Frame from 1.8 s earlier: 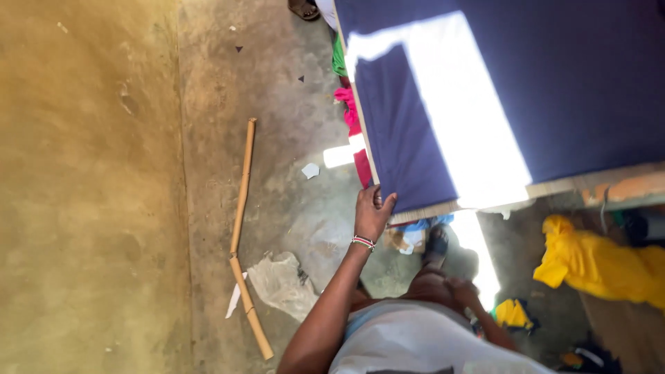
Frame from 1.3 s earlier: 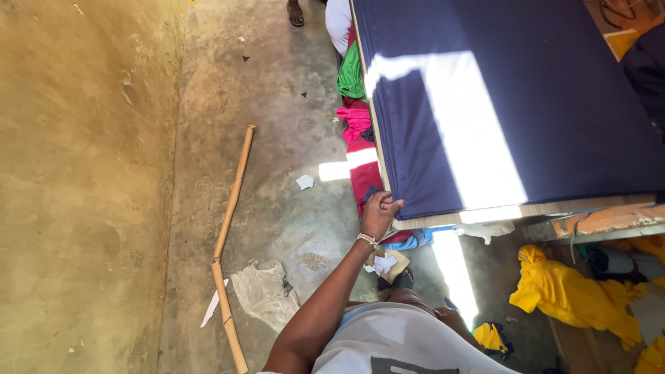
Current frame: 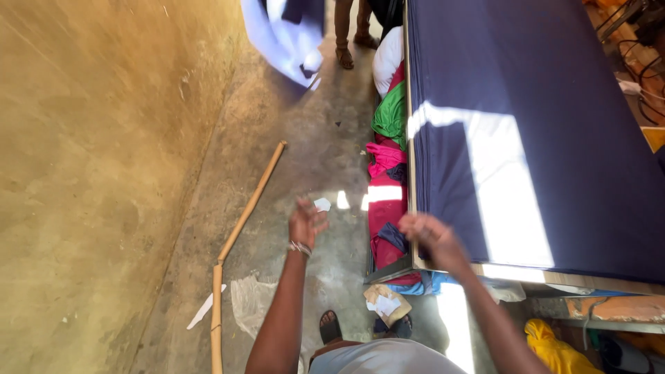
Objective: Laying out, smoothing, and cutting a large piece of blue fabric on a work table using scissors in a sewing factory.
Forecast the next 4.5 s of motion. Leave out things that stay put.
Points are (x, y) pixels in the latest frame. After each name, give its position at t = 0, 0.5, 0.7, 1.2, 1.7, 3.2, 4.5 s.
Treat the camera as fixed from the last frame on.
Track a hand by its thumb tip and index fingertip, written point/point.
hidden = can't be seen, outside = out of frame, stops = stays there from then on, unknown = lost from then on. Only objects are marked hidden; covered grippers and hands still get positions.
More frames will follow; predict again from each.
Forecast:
large navy blue fabric sheet: (286, 36) (326, 201) (337, 194) (368, 211) (342, 201) (351, 217) (352, 198)
left hand: (296, 202)/(308, 202) (358, 205)/(348, 178) (338, 269)/(327, 254) (349, 267)/(350, 265) (329, 272)/(323, 282) (297, 263)/(290, 262) (361, 267)/(351, 253)
right hand: (415, 225)/(407, 217) (330, 161)/(324, 168) (345, 246)/(346, 238) (371, 249)/(374, 245) (360, 302)/(357, 296) (420, 325)/(408, 310) (381, 340)/(392, 350)

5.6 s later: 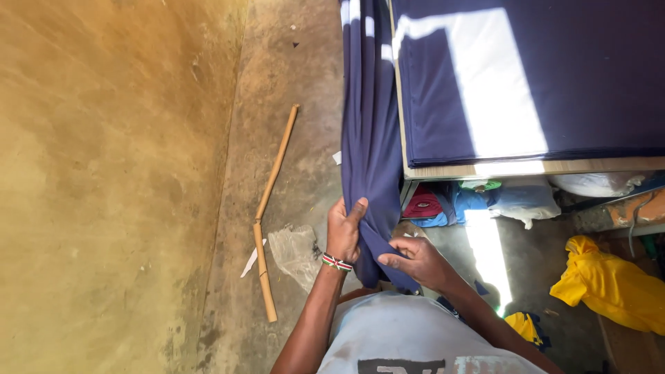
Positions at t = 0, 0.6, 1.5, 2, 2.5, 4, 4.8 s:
large navy blue fabric sheet: (370, 140) (376, 140) (364, 135) (368, 136) (362, 133) (366, 134) (369, 127)
left hand: (367, 201)/(369, 201) (378, 233)/(381, 237) (373, 255)/(379, 256) (371, 256)/(376, 256) (371, 251)/(377, 250) (352, 249)/(363, 242) (343, 236)/(345, 253)
right hand: (379, 260)/(386, 261) (395, 255)/(401, 255) (384, 264)/(381, 260) (382, 263)/(376, 259) (380, 261)/(378, 261) (362, 257)/(368, 263) (353, 252)/(365, 263)

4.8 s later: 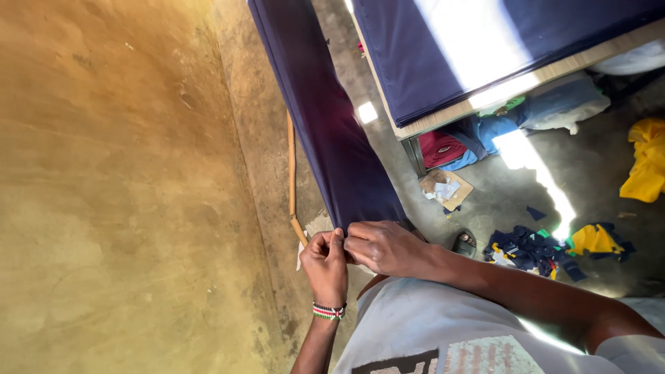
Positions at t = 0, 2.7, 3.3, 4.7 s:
large navy blue fabric sheet: (324, 114) (259, 38) outside outside
left hand: (337, 231)/(343, 247) (107, 215)/(127, 218) (322, 129)/(321, 131) (376, 123)/(374, 125)
right hand: (348, 245)/(363, 253) (482, 89)/(493, 103) outside outside

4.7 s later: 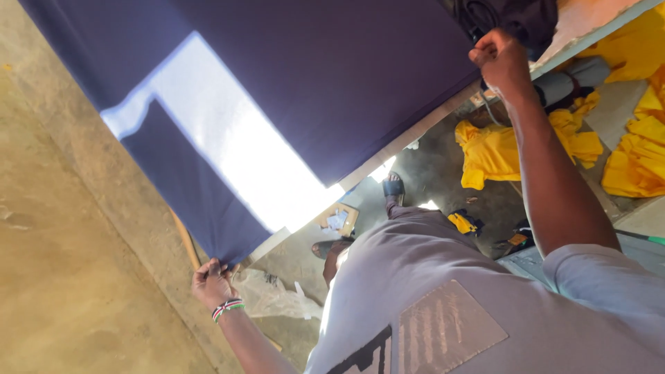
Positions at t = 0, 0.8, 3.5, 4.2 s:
large navy blue fabric sheet: (270, 93) (274, 96) (288, 89) (262, 76)
left hand: (215, 260)/(211, 267) (219, 262)/(217, 268) outside/(584, 274) (216, 227)/(188, 222)
right hand: (471, 51)/(477, 50) (474, 54)/(479, 53) (475, 65)/(481, 62) (443, 52)/(448, 31)

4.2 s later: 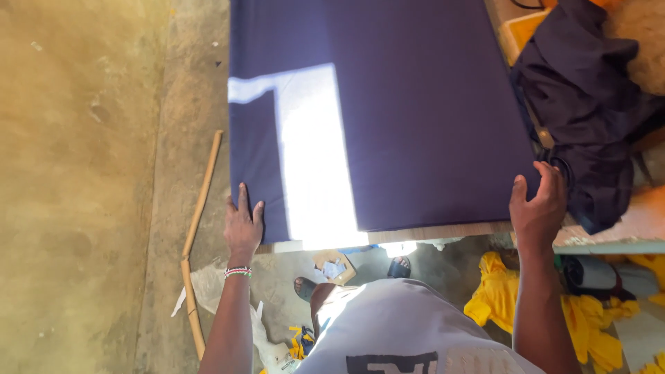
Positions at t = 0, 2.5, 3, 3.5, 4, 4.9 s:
large navy blue fabric sheet: (374, 114) (404, 76) (393, 72) (406, 80) (394, 88) (385, 107)
right hand: (524, 177)/(536, 164) (560, 217)/(551, 221) (553, 205)/(558, 206) (563, 206)/(567, 206) (559, 217)/(560, 211) (545, 179)/(536, 152)

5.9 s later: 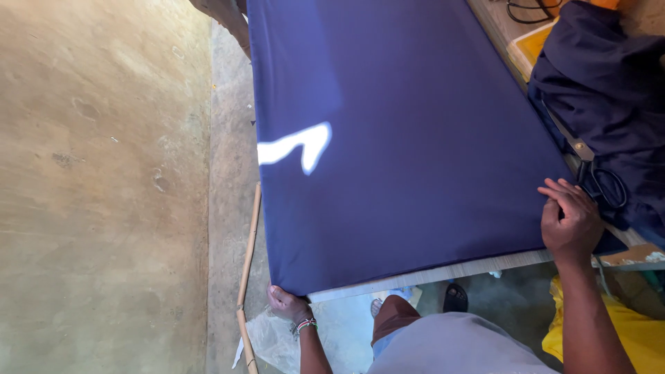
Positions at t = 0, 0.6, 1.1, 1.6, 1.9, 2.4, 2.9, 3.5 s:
large navy blue fabric sheet: (395, 140) (384, 136) (382, 135) (382, 134) (384, 134) (384, 132) stops

